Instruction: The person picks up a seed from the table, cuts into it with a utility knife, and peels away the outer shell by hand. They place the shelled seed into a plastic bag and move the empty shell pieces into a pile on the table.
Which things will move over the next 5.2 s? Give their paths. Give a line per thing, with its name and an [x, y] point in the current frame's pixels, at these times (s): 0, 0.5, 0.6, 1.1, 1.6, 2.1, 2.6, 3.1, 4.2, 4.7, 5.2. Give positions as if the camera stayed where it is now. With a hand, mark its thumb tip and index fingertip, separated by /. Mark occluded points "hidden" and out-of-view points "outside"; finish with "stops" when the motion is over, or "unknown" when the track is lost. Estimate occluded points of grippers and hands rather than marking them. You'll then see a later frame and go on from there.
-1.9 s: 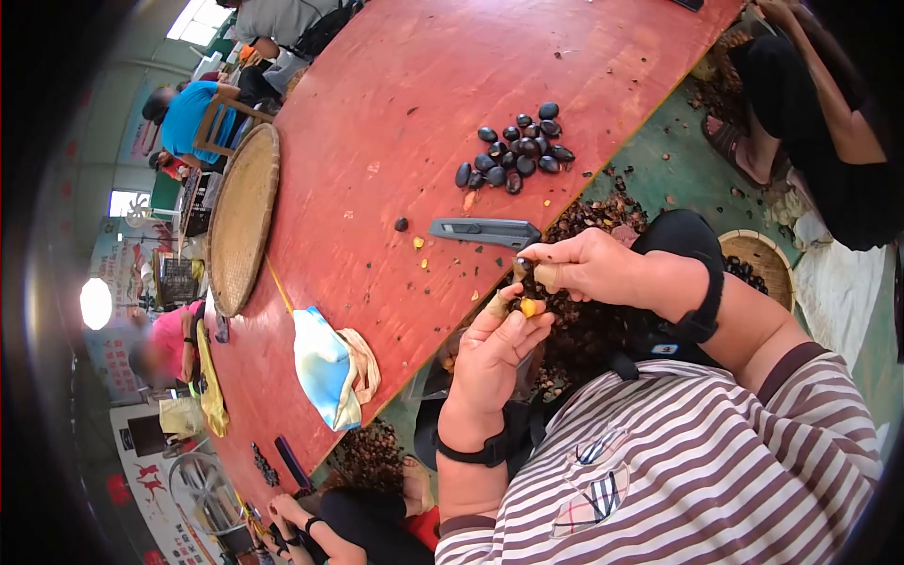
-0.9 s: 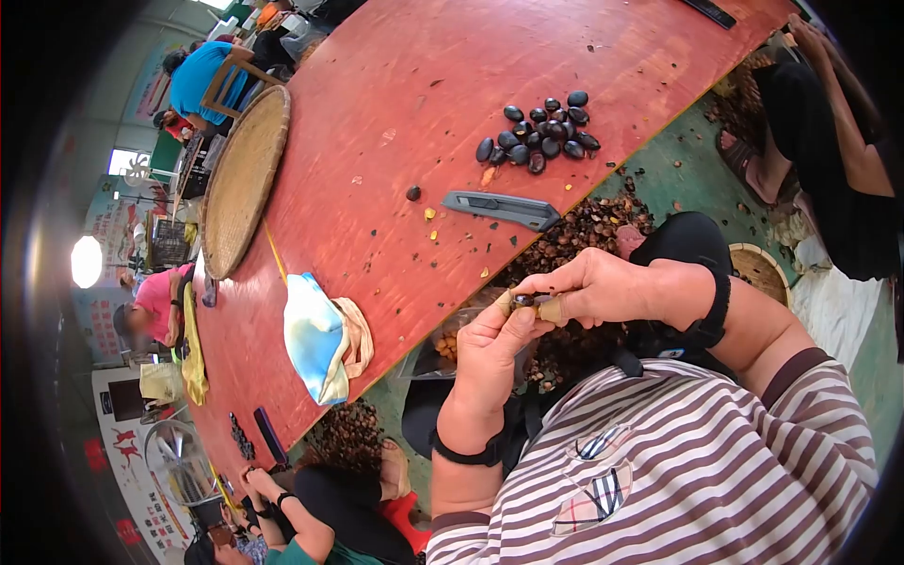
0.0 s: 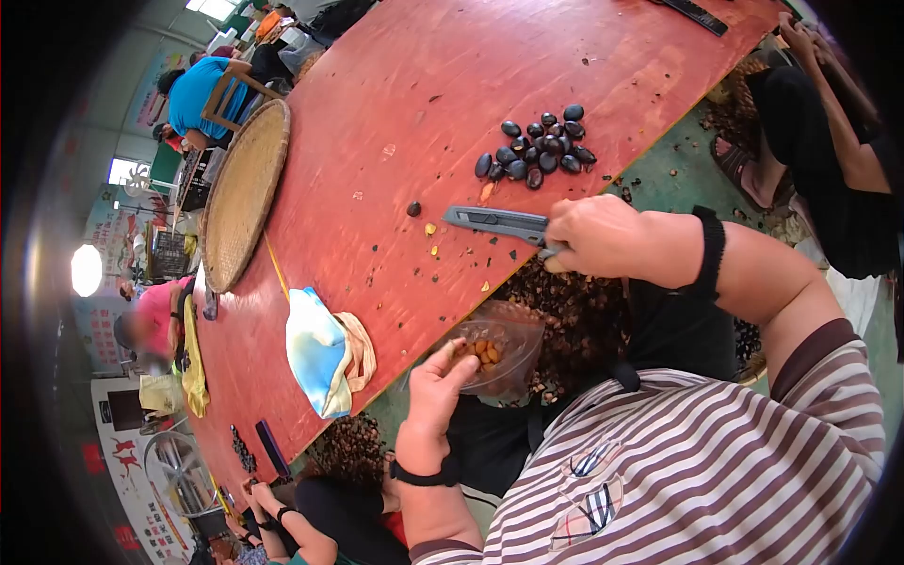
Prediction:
gray utility knife: [503, 222] [492, 233] [509, 235] [612, 158] [599, 111] [554, 117] [517, 135] [486, 158] [553, 140] [588, 153] [574, 147]
small wooden-handled peeling tool: [547, 253] [537, 241] [535, 237] [676, 186] hidden hidden hidden hidden hidden hidden hidden
dark seed with yellow kernel: hidden hidden hidden hidden hidden hidden hidden hidden [494, 235] [494, 235] [480, 260]
bunch of dark seeds: [538, 148] [538, 148] [538, 148] [538, 148] [538, 148] [533, 141] [514, 157] [494, 176] [486, 187] stops
left hand: [474, 360]/[464, 341] [458, 254]/[450, 234] [461, 224]/[453, 206] [481, 168]/[467, 157] [480, 176]/[471, 159] [581, 181]/[533, 128] [557, 191]/[512, 147] [532, 208]/[484, 170] [465, 239]/[426, 216] [498, 244]/[477, 233] [484, 276]/[475, 248]
right hand: [559, 265]/[564, 247] [525, 244]/[509, 219] [547, 243]/[525, 214] [646, 160]/[610, 143] [601, 142]/[607, 100] [558, 154]/[564, 107] [541, 168]/[522, 122] [512, 193]/[491, 147] [563, 158]/[544, 131] [589, 162]/[583, 138] [586, 168]/[580, 139]

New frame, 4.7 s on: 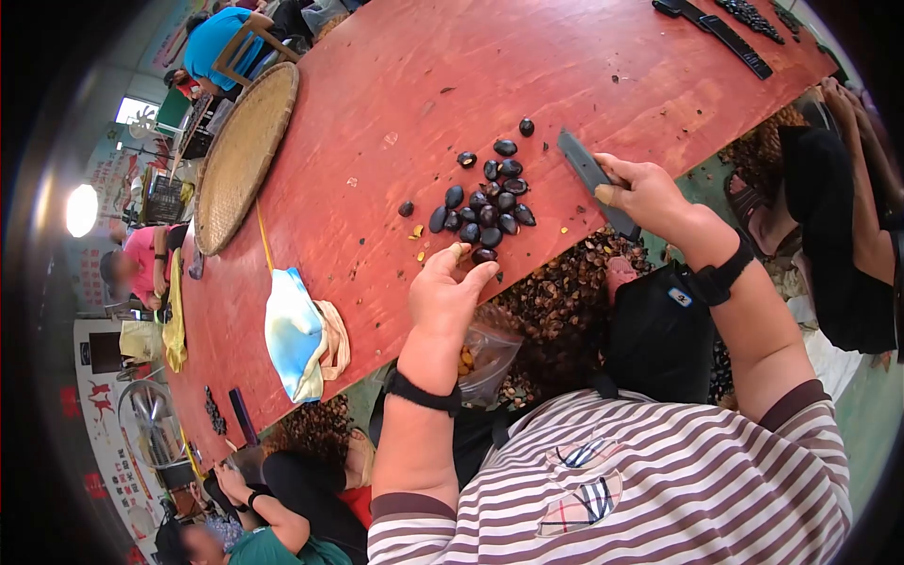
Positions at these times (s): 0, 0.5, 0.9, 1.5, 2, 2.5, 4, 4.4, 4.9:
gray utility knife: [599, 182] [585, 172] [600, 213] [499, 279] [488, 279] [489, 280] [449, 288] stops
small wooden-handled peeling tool: hidden hidden [658, 250] hidden hidden hidden hidden [515, 330] hidden
dark seed with yellow kernel: [484, 256] [466, 278] [463, 278] [450, 282] [442, 286] [445, 286] [449, 332] [482, 332] [487, 335]
left hand: [487, 264]/[468, 247] [468, 293]/[463, 262] [471, 294]/[449, 269] [467, 292]/[453, 271] [467, 293]/[452, 270] [467, 293]/[456, 271] [458, 339]/[453, 312] [493, 340]/[490, 308] [499, 347]/[497, 321]
right hand: [598, 194]/[597, 165] [593, 200]/[594, 165] [613, 225]/[584, 202] [503, 307]/[483, 278] [497, 294]/[473, 282] [498, 288]/[495, 282] [566, 317]/[538, 280] [516, 345]/[486, 307] [519, 349]/[495, 318]

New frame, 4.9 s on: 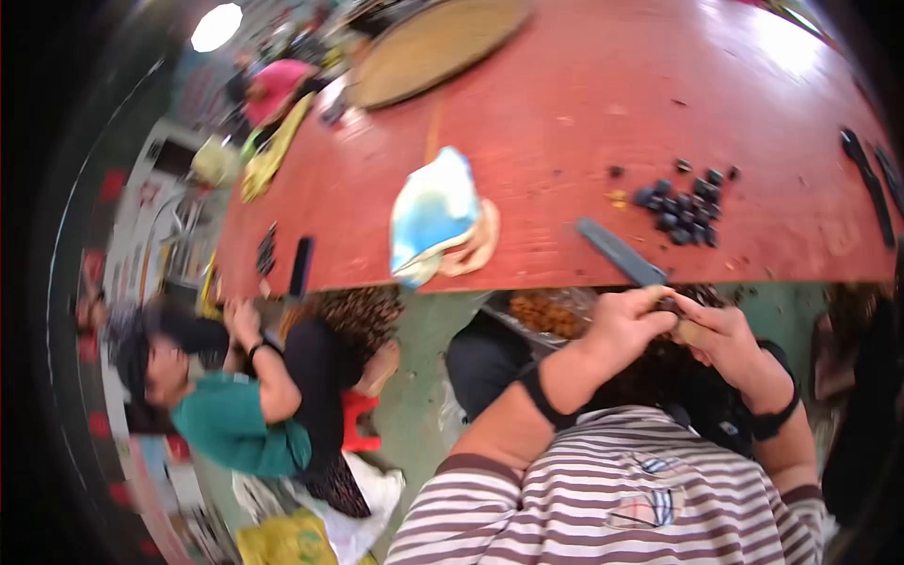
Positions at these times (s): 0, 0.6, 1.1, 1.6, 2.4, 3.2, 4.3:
small wooden-handled peeling tool: hidden hidden [687, 322] [703, 340] hidden [713, 337] hidden
dark seed with yellow kernel: [667, 305] [663, 293] [666, 316] [683, 341] [693, 339] [692, 324] [694, 337]
left hand: [670, 320]/[674, 299] [668, 304]/[671, 286] [675, 326]/[681, 321] [691, 358]/[695, 346] [696, 355]/[706, 331] [690, 337]/[695, 312] [692, 352]/[694, 307]
right hand: [681, 331]/[670, 297] [677, 308]/[670, 283] [687, 330]/[678, 307] [705, 358]/[691, 337] [731, 322]/[719, 301] [705, 346]/[700, 313] [715, 364]/[698, 331]

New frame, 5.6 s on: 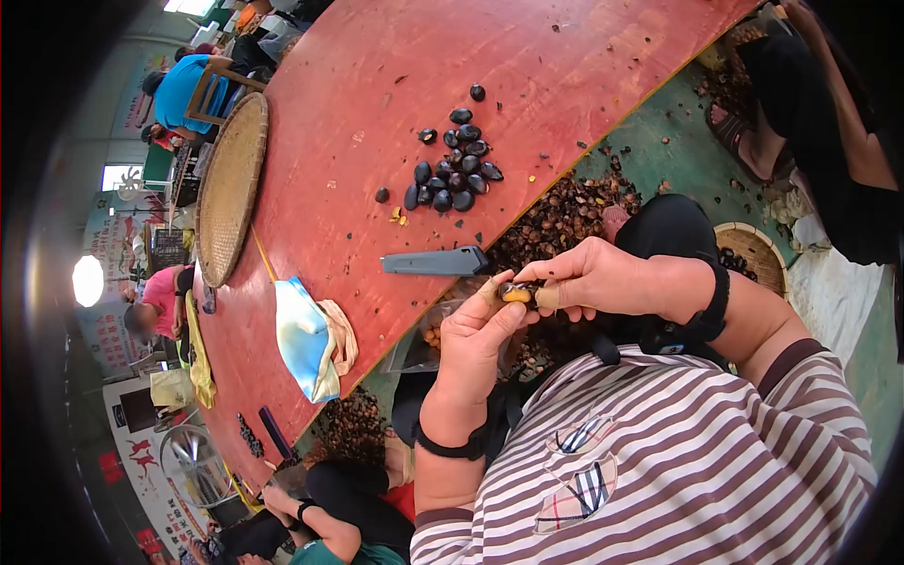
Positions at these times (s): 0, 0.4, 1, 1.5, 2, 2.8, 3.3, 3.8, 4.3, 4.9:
small wooden-handled peeling tool: [542, 287] [542, 287] [588, 302] [551, 292] [601, 273] [539, 280] [538, 285] [534, 276] hidden hidden
dark seed with yellow kernel: [516, 294] [514, 293] [522, 297] [522, 300] [526, 314] [495, 288] [505, 290] [513, 281] [528, 284] [542, 292]
left hand: [518, 306]/[516, 276] [524, 299]/[518, 270] [537, 306]/[535, 277] [531, 305]/[531, 275] [525, 319]/[523, 283] [494, 300]/[492, 272] [506, 302]/[501, 278] [513, 292]/[510, 274] [532, 299]/[527, 271] [538, 299]/[537, 273]
right hand: [539, 300]/[516, 288] [541, 303]/[516, 289] [543, 300]/[523, 296] [543, 297]/[520, 289] [551, 265]/[534, 255] [544, 294]/[521, 254] [530, 302]/[512, 275] [528, 287]/[516, 280] [544, 289]/[527, 281] [561, 294]/[536, 277]

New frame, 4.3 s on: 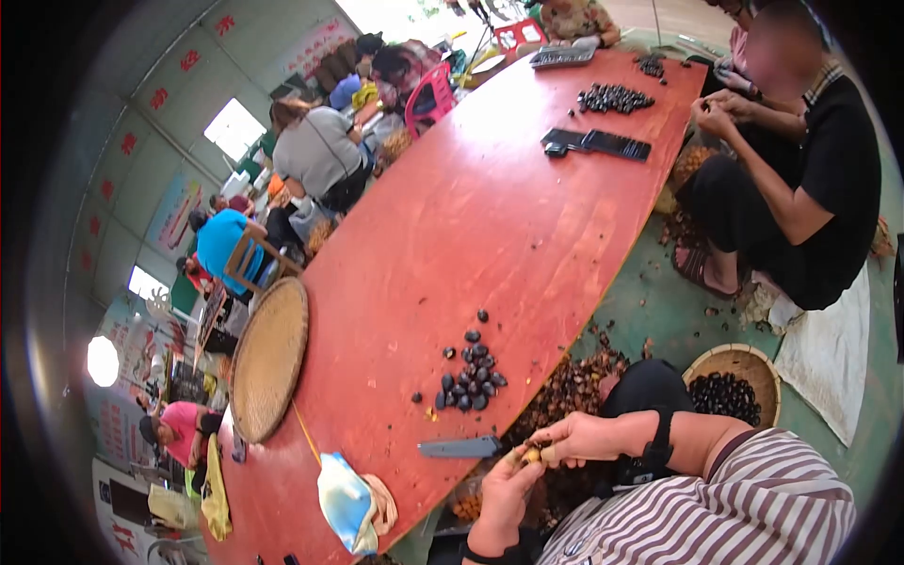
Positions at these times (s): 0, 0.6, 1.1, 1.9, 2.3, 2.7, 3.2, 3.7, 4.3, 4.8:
small wooden-handled peeling tool: hidden hidden hidden hidden hidden [567, 475] [539, 493] [547, 456] [504, 493] [506, 508]
dark seed with yellow kernel: [531, 455] [542, 459] [544, 457] [553, 478] [531, 472] [538, 483] [535, 499] [512, 491] [474, 503] [465, 511]
left hand: [536, 465]/[530, 446] [539, 464]/[538, 447] [532, 463]/[536, 449] [553, 487]/[557, 478] [526, 478]/[537, 468] [537, 488]/[550, 486] [541, 505]/[547, 506] [516, 501]/[517, 480] [481, 512]/[471, 496] [473, 517]/[463, 503]
right hand: [541, 457]/[530, 453] [554, 458]/[537, 449] [555, 466]/[533, 455] [569, 483]/[550, 480] [542, 475]/[528, 472] [553, 482]/[534, 482] [547, 496]/[532, 498] [549, 463]/[536, 447] [504, 501]/[493, 492] [471, 510]/[469, 510]

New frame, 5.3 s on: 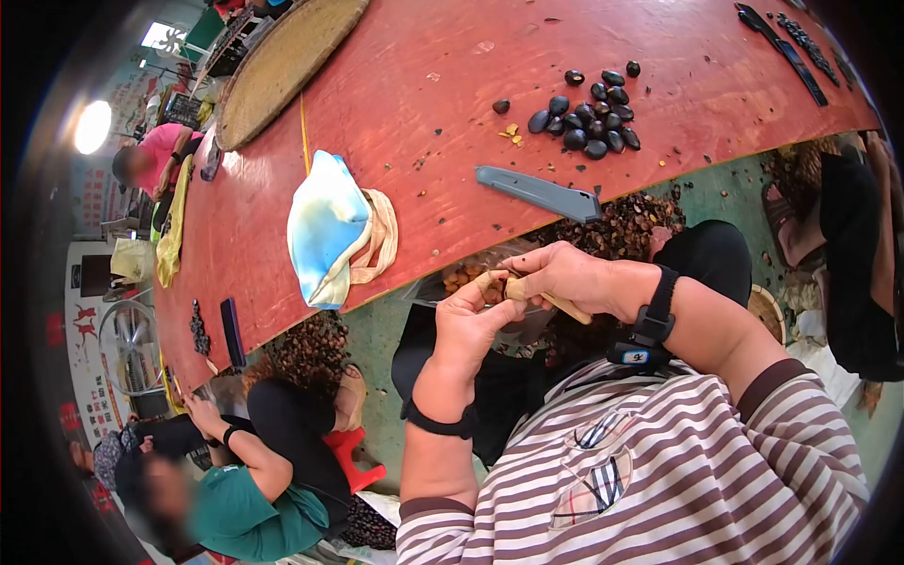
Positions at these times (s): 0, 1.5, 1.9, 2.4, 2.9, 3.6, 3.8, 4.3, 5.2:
gray utility knife: [538, 192] [658, 181] [689, 198] [640, 205] [593, 189] [580, 198] [589, 207] [586, 209] [539, 169]
dark oval seed: hidden hidden [578, 140] [537, 170] [535, 177] [534, 180] [537, 177] [539, 174] [520, 209]
left hand: [519, 301]/[514, 277] [570, 175]/[563, 164] [579, 157]/[576, 129] [539, 181]/[528, 160] [543, 188]/[532, 167] [545, 186]/[535, 173] [544, 187]/[532, 175] [544, 179]/[535, 173] [524, 218]/[517, 201]
right hand: [512, 287]/[500, 282] [682, 212]/[657, 170] [708, 209]/[684, 177] [657, 219]/[637, 186] [620, 206]/[598, 176] [610, 216]/[598, 188] [609, 223]/[600, 193] [608, 231]/[596, 199] [574, 195]/[566, 160]

